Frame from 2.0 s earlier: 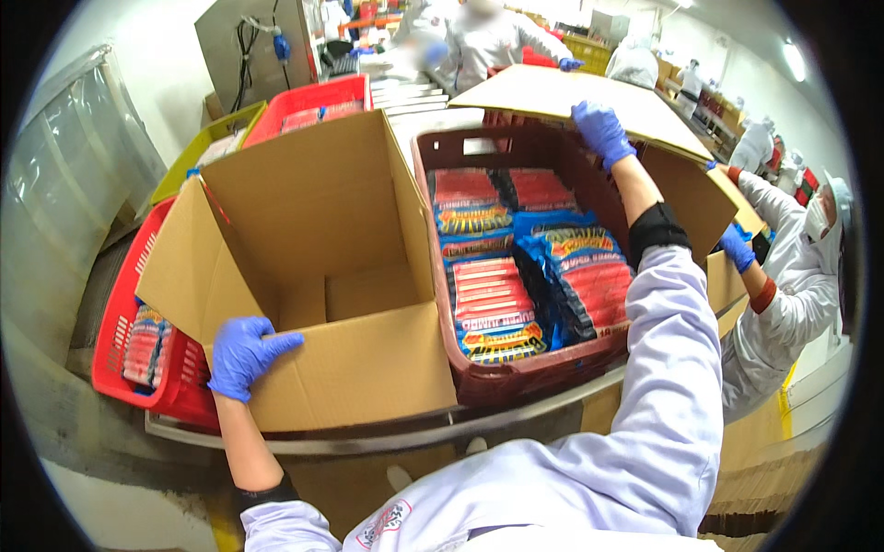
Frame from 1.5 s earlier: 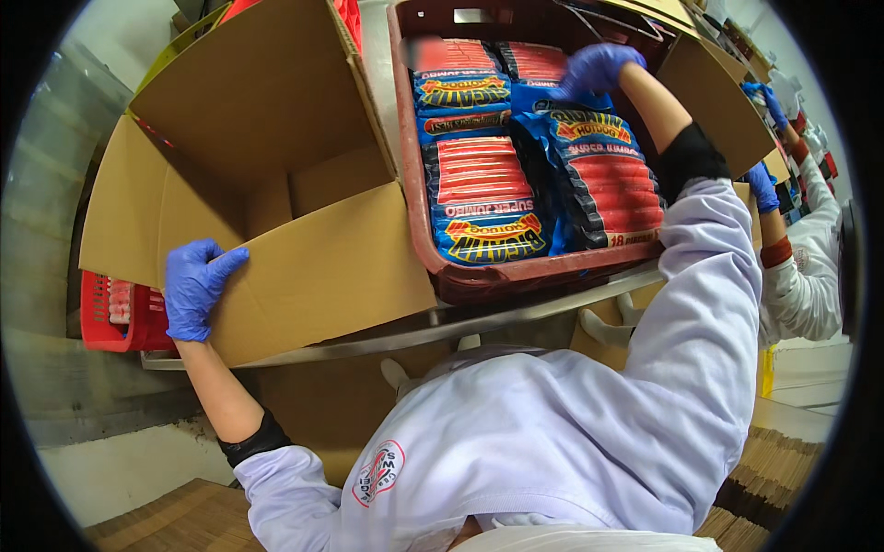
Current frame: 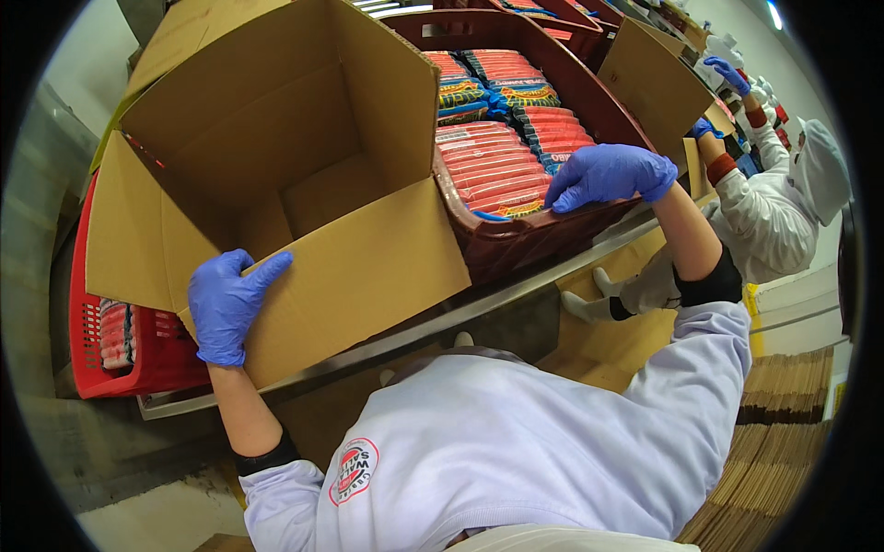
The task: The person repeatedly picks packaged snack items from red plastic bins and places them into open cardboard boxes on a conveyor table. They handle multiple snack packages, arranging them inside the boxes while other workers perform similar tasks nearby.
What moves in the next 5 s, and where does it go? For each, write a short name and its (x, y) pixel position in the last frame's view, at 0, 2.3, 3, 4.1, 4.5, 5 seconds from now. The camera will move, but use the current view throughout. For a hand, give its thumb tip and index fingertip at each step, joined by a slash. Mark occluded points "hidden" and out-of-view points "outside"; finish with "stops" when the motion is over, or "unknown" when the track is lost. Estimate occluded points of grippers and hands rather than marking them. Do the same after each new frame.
blue and red hotdog pack: (559, 141) outside (252, 263) (264, 285) (257, 278) (251, 281)
blue and red hotdog pack: (453, 83) hidden hidden (439, 94) (420, 33) (427, 29)
left hand: (283, 259)/(248, 282) (324, 273)/(276, 287) (258, 265)/(230, 252) (238, 281)/(227, 286) (238, 270)/(228, 277) (248, 270)/(232, 279)

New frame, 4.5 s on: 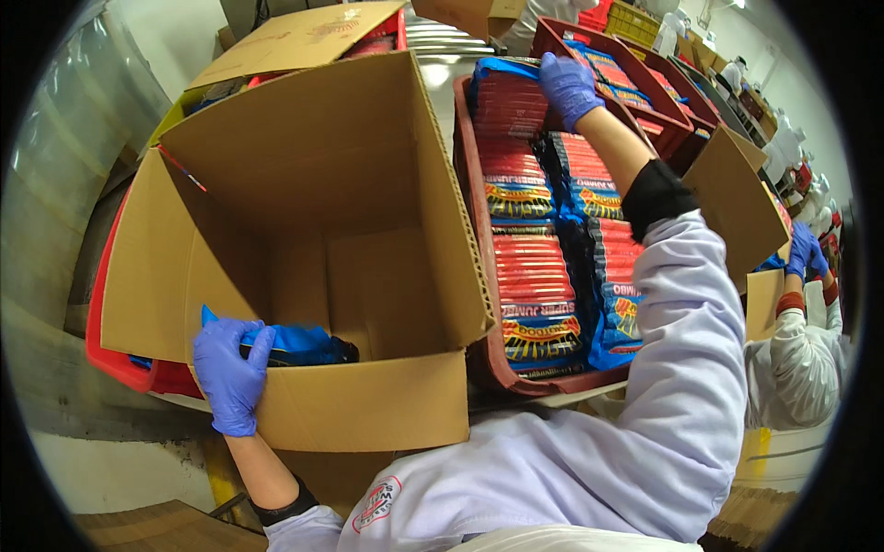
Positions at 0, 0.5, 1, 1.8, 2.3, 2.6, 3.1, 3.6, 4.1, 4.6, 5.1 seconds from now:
blue and red hotdog pack: (283, 344) (278, 344) (283, 340) (288, 323) (294, 330) (287, 327) (273, 336) stops
blue and red hotdog pack: (508, 99) (515, 95) (523, 91) outside (246, 288) (264, 280) (301, 300) (284, 287) (276, 294) (284, 294) (282, 288)
blue and red hotdog pack: (617, 283) (617, 283) (617, 283) (617, 283) (617, 283) (617, 283) (617, 283) (617, 283) (629, 288) (637, 261) (103, 236)
left hand: (266, 328)/(255, 329) (275, 332)/(259, 333) (283, 330)/(264, 333) (299, 314)/(278, 322) (305, 323)/(286, 329) (275, 317)/(269, 303) (251, 280)/(252, 249) (234, 306)/(244, 291) (235, 305)/(244, 290) (272, 276)/(269, 279) (287, 258)/(249, 205)
right hand: (542, 76)/(550, 62) (558, 55)/(547, 68) (541, 38)/(545, 43) (721, 23)/(719, 12) (240, 270)/(237, 259) (283, 289)/(299, 260) (253, 300)/(254, 291) (585, 178)/(583, 170) (598, 251)/(596, 212) (697, 257)/(692, 176) (219, 17)/outside

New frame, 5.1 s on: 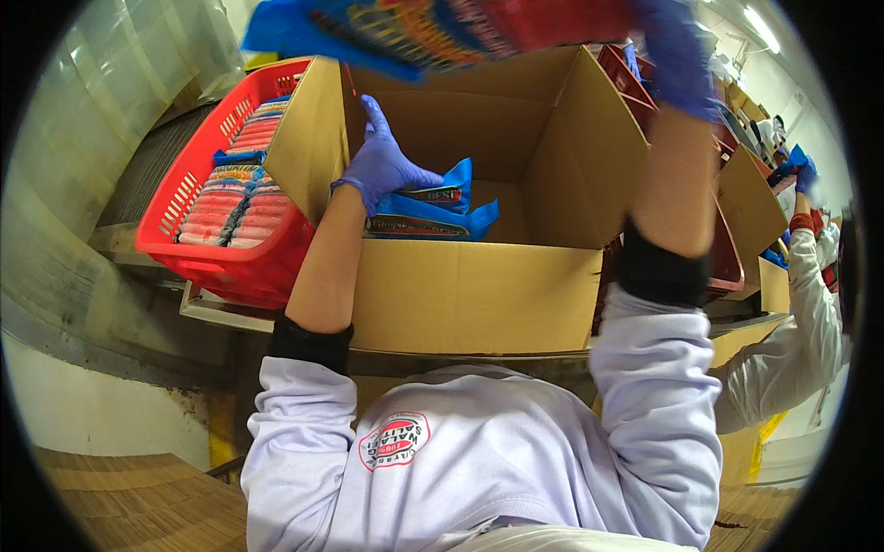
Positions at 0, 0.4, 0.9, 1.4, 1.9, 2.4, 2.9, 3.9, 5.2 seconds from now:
blue and red hotdog pack: (442, 28) (406, 101) (428, 176) (433, 178) (431, 181) (436, 175) (443, 174) (437, 167) (437, 167)
blue and red hotdog pack: (656, 166) (656, 166) (656, 166) (656, 166) (648, 174) (678, 101) (517, 27) (397, 154) (395, 166)
blue and red hotdog pack: (638, 231) (638, 231) (638, 231) (638, 231) (638, 231) (638, 231) (638, 231) (638, 231) (607, 251)
left hand: (440, 168)/(402, 121) (393, 110)/(381, 91) (390, 165)/(381, 133) (385, 171)/(388, 175) (383, 177)/(394, 176) (394, 175)/(400, 175) (432, 175)/(416, 165) (382, 148)/(394, 140) (359, 166)/(361, 155)
right hand: outside (489, 131)/(466, 124) (465, 205)/(461, 194) (519, 141)/(523, 135) (629, 207)/(644, 210) (702, 70)/(715, 70) outside (448, 136)/(451, 135) (595, 234)/(593, 212)

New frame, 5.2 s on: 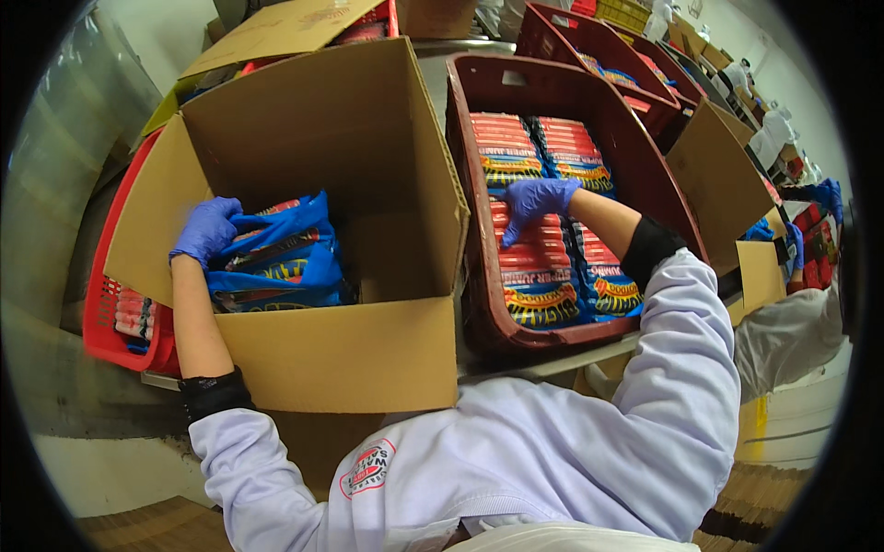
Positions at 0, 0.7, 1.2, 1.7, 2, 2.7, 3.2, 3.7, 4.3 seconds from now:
blue and red hotdog pack: (274, 217) (279, 218) (275, 224) (282, 215) (290, 209) (291, 205) (286, 204) (268, 212) (268, 212)
blue and red hotdog pack: (533, 262) (598, 222) (613, 235) (595, 258) (594, 133) (280, 187) (276, 186) (268, 193) (268, 193)
left hand: (236, 229)/(235, 217) (232, 232)/(237, 222) (235, 234)/(237, 225) (239, 225)/(242, 219) (252, 216)/(253, 212) (256, 195)/(263, 191) (242, 208)/(252, 190) (660, 144)/(648, 138) (602, 237)/(568, 206)
right hand: (510, 248)/(513, 215) (629, 235)/(639, 198) (589, 205)/(586, 173) (612, 269)/(604, 205) (627, 161)/(642, 92) (274, 187)/(276, 178) (347, 115)/(353, 76) (672, 229)/(675, 205) (663, 228)/(673, 205)

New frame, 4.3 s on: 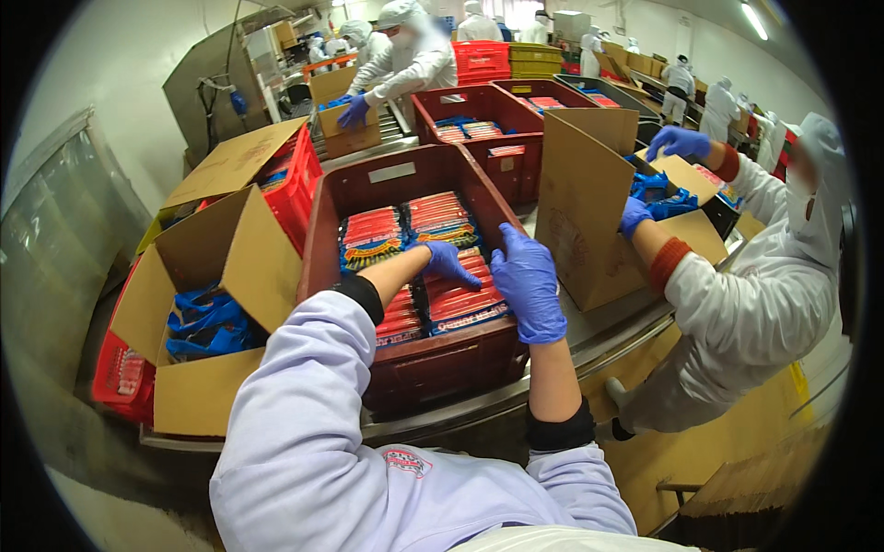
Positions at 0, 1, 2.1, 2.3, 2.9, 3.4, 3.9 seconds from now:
blue and red hotdog pack: (460, 290) (106, 267) (208, 283) stops
left hand: (475, 286)/(450, 269) (212, 265)/(215, 242) (193, 231)/(193, 221) (218, 253)/(218, 241) (306, 71)/(320, 59) (400, 275)/(411, 261) (391, 209)/(396, 186)
right hand: (499, 254)/(507, 229) (141, 211)/(125, 169) (288, 346)/(288, 336) (292, 335)/(299, 329) (442, 223)/(445, 198) (459, 299)/(474, 284) (454, 294)/(466, 289)

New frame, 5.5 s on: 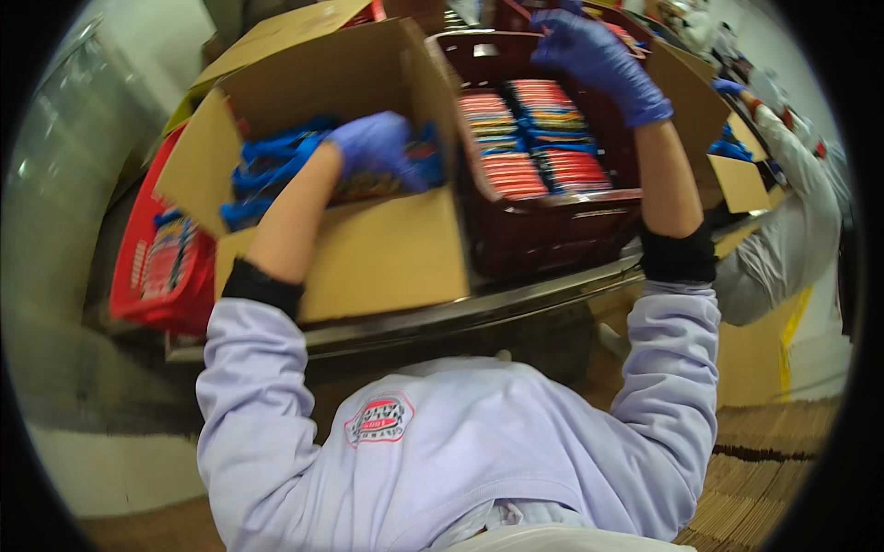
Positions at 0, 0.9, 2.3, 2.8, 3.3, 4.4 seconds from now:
blue and red hotdog pack: (391, 168) (383, 171) (382, 187) stops
blue and red hotdog pack: (570, 170) (583, 183) outside (326, 130) (383, 169) (383, 166)
blue and red hotdog pack: hidden hidden (569, 165) (569, 165) (589, 194) (600, 12)
left hand: (423, 182)/(390, 159) (378, 196)/(364, 178) outside (312, 124)/(321, 92) (396, 188)/(392, 172) (402, 1)/outside
right hand: (549, 59)/(549, 33) (545, 148)/(550, 147) outside outside (543, 153)/(542, 149) (673, 25)/outside

